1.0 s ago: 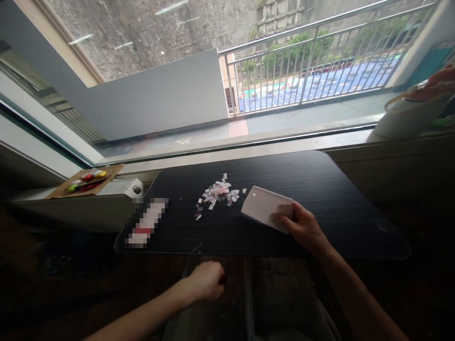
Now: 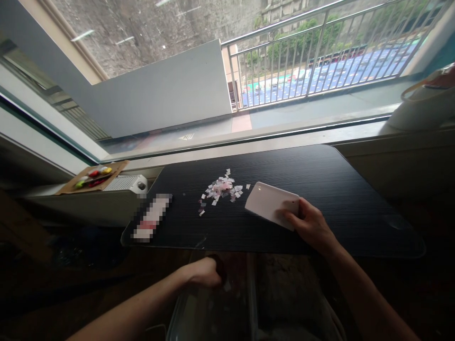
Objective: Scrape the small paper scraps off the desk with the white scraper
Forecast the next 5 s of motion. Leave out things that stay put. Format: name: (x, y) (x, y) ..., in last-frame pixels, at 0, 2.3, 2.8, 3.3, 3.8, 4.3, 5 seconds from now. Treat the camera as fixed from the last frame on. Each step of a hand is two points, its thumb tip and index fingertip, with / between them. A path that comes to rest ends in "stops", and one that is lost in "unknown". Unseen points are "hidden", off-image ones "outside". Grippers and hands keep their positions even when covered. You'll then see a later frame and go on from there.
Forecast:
white plastic scraper: (272, 205) (273, 205) (272, 205) (272, 205) (273, 205) (276, 205) (236, 194)
small white paper scrap: (248, 187) (248, 187) (248, 187) (248, 187) (248, 187) (248, 187) (217, 203)
right hand: (281, 210)/(283, 207) (282, 211)/(284, 209) (282, 211)/(283, 208) (282, 211)/(283, 208) (281, 210)/(284, 208) (284, 210)/(286, 206) (242, 198)/(245, 195)

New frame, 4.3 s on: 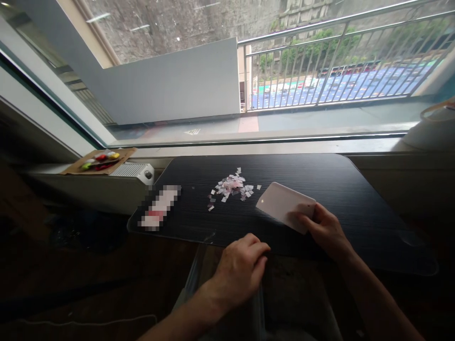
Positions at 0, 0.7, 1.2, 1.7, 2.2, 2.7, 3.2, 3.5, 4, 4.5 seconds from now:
white plastic scraper: (286, 207) (246, 193) (249, 208) (243, 208) (288, 207) (290, 222) (301, 217) (282, 181) (270, 196) (277, 202)
small white paper scrap: (259, 188) (225, 199) (225, 222) (226, 227) (263, 232) (266, 245) hidden hidden hidden hidden
left hand: (261, 257)/(270, 250) (201, 230)/(206, 220) (202, 231)/(207, 220) (201, 231)/(206, 221) (212, 250)/(218, 239) (222, 249)/(229, 237) (221, 244)/(228, 235) (203, 241)/(210, 230) (204, 243)/(210, 231) (215, 242)/(223, 230)
right hand: (295, 213)/(296, 210) (253, 197)/(255, 195) (257, 210)/(257, 205) (252, 211)/(254, 207) (296, 212)/(298, 205) (299, 225)/(298, 219) (314, 221)/(311, 216) (289, 186)/(292, 182) (281, 201)/(281, 197) (284, 206)/(287, 204)

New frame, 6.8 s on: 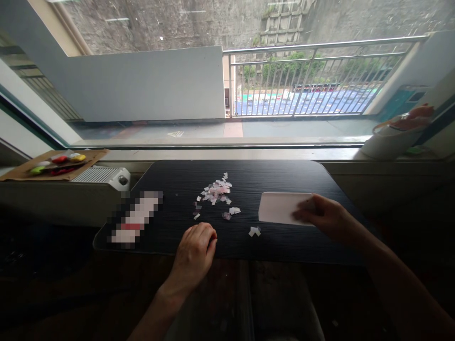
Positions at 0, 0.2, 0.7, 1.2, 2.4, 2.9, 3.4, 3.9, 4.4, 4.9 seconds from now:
white plastic scraper: (287, 208) (285, 214) (275, 212) (300, 221) (283, 216) (288, 235) (300, 235) (260, 208) (261, 223) (225, 221)
small clump of paper scraps: (255, 231) (255, 231) (253, 236) (249, 236) (249, 236) (267, 259) hidden hidden hidden hidden
left hand: (210, 238)/(216, 241) (224, 230)/(232, 228) (241, 245)/(251, 237) (242, 232)/(246, 227) (205, 243)/(209, 225) (204, 248)/(204, 228) (204, 248)/(204, 229) (199, 254)/(201, 235) (193, 257)/(196, 236) (180, 261)/(185, 242)
right hand: (292, 213)/(295, 210) (295, 218)/(298, 215) (284, 218)/(287, 216) (312, 228)/(314, 227) (293, 220)/(293, 216) (299, 237)/(297, 234) (312, 238)/(312, 234) (269, 214)/(270, 210) (269, 230)/(270, 225) (235, 225)/(236, 223)

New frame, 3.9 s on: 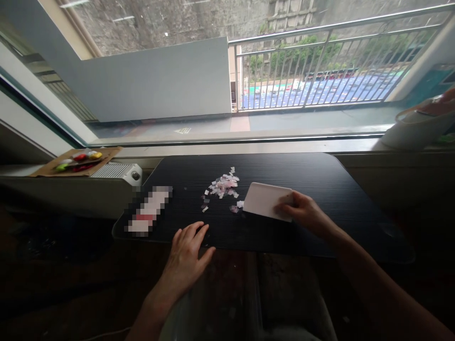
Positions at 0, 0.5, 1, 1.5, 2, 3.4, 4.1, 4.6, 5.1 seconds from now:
white plastic scraper: (269, 202) (269, 217) (233, 214) (248, 227) (250, 230) (269, 226) (287, 197) (284, 196) (282, 195)
left hand: (208, 245)/(210, 227) (203, 248)/(205, 228) (191, 252)/(195, 233) (201, 248)/(208, 233) (199, 243)/(205, 231) (197, 220)/(201, 217) (201, 223)/(203, 219) (206, 221)/(202, 213) (206, 221)/(203, 213)
right hand: (278, 208)/(279, 204) (278, 223)/(279, 219) (243, 218)/(245, 216) (260, 228)/(259, 224) (262, 232)/(260, 227) (274, 235)/(276, 228) (297, 202)/(299, 200) (295, 200)/(297, 201) (294, 199)/(294, 199)

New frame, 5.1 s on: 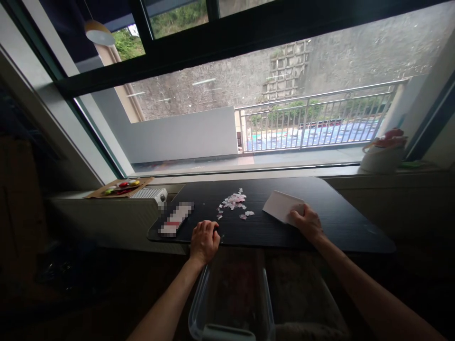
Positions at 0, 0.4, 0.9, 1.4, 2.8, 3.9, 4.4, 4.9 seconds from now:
white plastic scraper: (284, 208) (282, 207) (275, 204) (272, 208) (279, 207) (281, 211) stops
small clump of paper scraps: hidden hidden hidden hidden (255, 220) (259, 224) (258, 223) (262, 229)
left hand: (220, 231)/(217, 224) (213, 233)/(218, 228) (219, 218)/(222, 212) (219, 216)/(221, 213) (219, 216)/(221, 213) (220, 216)/(221, 213) (219, 215)/(218, 211) (219, 216)/(220, 214)
right hand: (293, 211)/(294, 211) (293, 210)/(295, 211) (285, 207)/(282, 205) (282, 206)/(279, 206) (290, 206)/(287, 206) (292, 210)/(288, 209) (292, 210)/(288, 210) (293, 215)/(293, 217)

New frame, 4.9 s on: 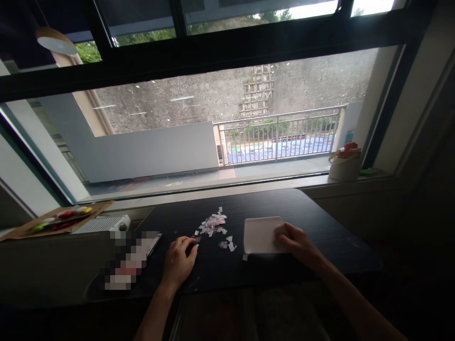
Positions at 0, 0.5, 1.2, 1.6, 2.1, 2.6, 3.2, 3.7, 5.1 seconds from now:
white plastic scraper: (264, 235) (271, 229) (277, 247) (279, 254) (255, 231) (255, 232) (255, 232) (258, 239) (270, 250)
small clump of paper scraps: (245, 257) (258, 256) (266, 275) (279, 293) hidden hidden hidden hidden hidden
small clump of paper scraps: (231, 243) (231, 243) (231, 243) (231, 243) (234, 245) (233, 250) (232, 256) (229, 263) (229, 263)
right hand: (277, 235)/(277, 237) (281, 230)/(280, 229) (286, 244)/(283, 243) (290, 246)/(283, 244) (264, 232)/(264, 234) unknown

